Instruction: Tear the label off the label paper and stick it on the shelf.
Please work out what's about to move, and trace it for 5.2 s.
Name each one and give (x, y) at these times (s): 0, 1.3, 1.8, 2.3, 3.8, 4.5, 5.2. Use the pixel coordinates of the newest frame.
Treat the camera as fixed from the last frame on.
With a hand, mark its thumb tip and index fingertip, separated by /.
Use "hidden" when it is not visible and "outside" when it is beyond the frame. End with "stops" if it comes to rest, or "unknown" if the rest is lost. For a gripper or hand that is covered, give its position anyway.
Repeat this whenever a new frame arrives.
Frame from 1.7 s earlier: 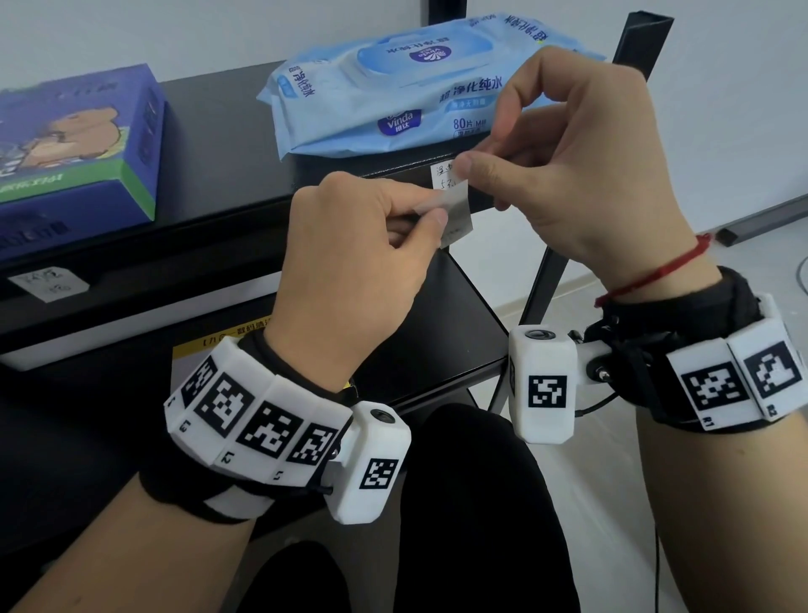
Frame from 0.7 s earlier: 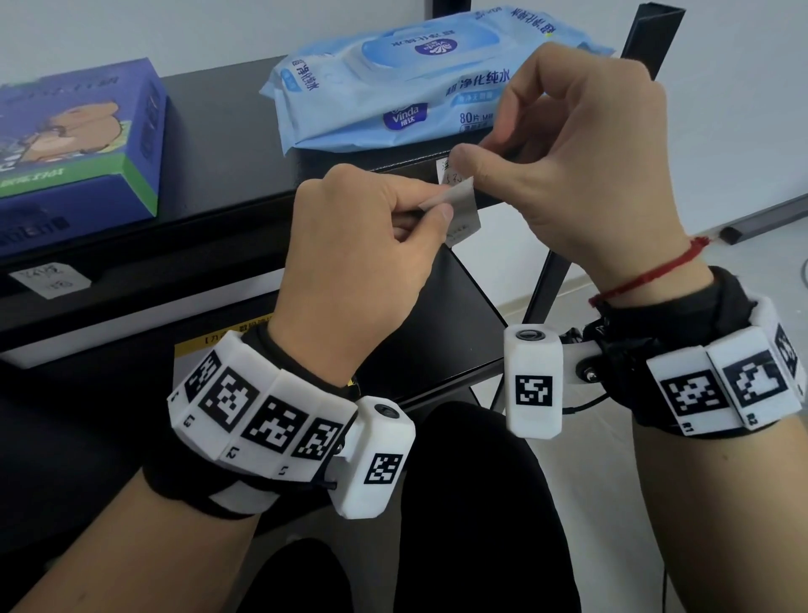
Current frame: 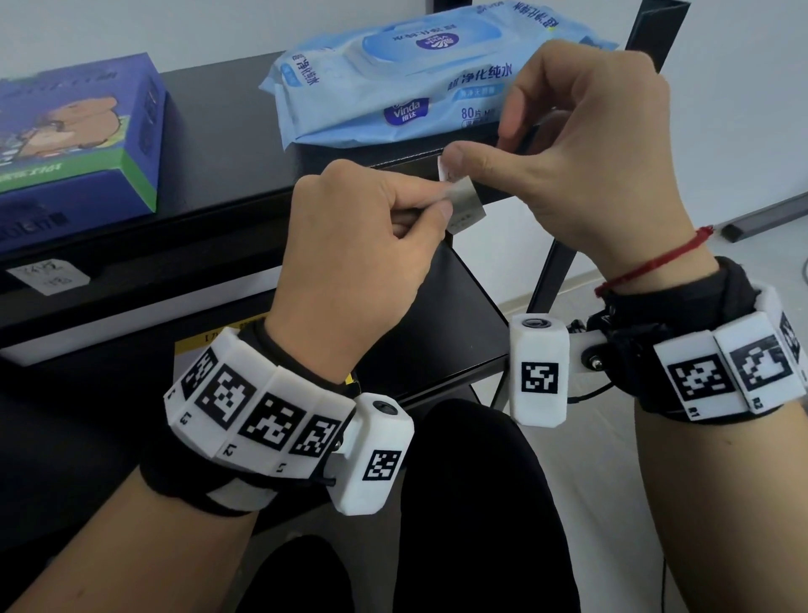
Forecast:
white label backing strip: (462, 205) (441, 306) (344, 360) (259, 391) (206, 442) (235, 500) (276, 483)
small white handwritten label: hidden (467, 337) (372, 403) (280, 425) (189, 472) (270, 482) (267, 465)
left hand: (447, 197)/(456, 172) (425, 290)/(425, 298) (336, 350)/(335, 358) (266, 394)/(275, 409) (192, 438)/(214, 428) (226, 486)/(237, 531) (262, 461)/(268, 458)
right hand: (447, 147)/(514, 139) (449, 194)/(496, 181) (358, 379)/(378, 379) (279, 413)/(294, 389) (183, 464)/(191, 453) (273, 483)/(276, 472) (269, 465)/(283, 443)

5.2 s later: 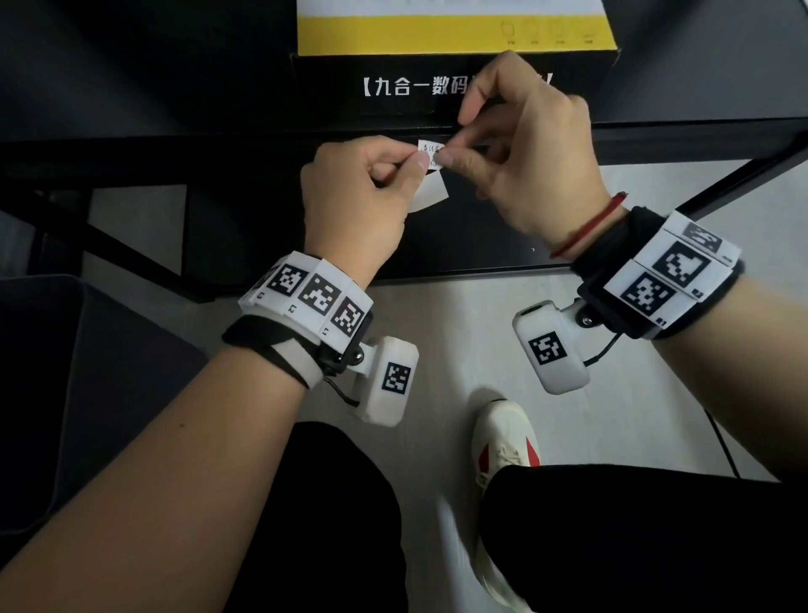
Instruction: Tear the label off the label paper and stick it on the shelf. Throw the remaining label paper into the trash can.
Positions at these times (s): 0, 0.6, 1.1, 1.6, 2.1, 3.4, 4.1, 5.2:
white label backing strip: (428, 191) (422, 189) (422, 188) (422, 187) (422, 185) (417, 181) (407, 185) (83, 191)
left hand: (422, 145)/(424, 152) (413, 147)/(417, 147) (413, 148)/(421, 144) (411, 144)/(414, 146) (413, 137)/(416, 148) (416, 127)/(416, 146) (406, 135)/(408, 156) (67, 176)/(103, 221)
right hand: (438, 150)/(480, 115) (436, 137)/(461, 130) (441, 132)/(450, 147) (432, 133)/(440, 155) (434, 133)/(440, 159) (427, 119)/(449, 159) (431, 135)/(452, 160) (61, 146)/(73, 165)

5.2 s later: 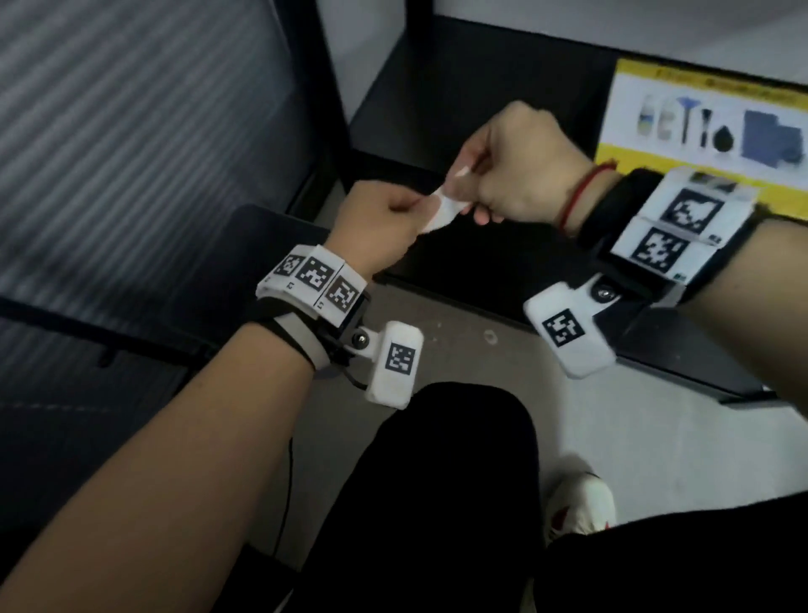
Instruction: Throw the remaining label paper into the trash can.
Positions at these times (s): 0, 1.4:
left hand: (440, 196)/(435, 223) (242, 241)/(271, 282)
right hand: (455, 183)/(454, 193) (305, 260)/(295, 263)

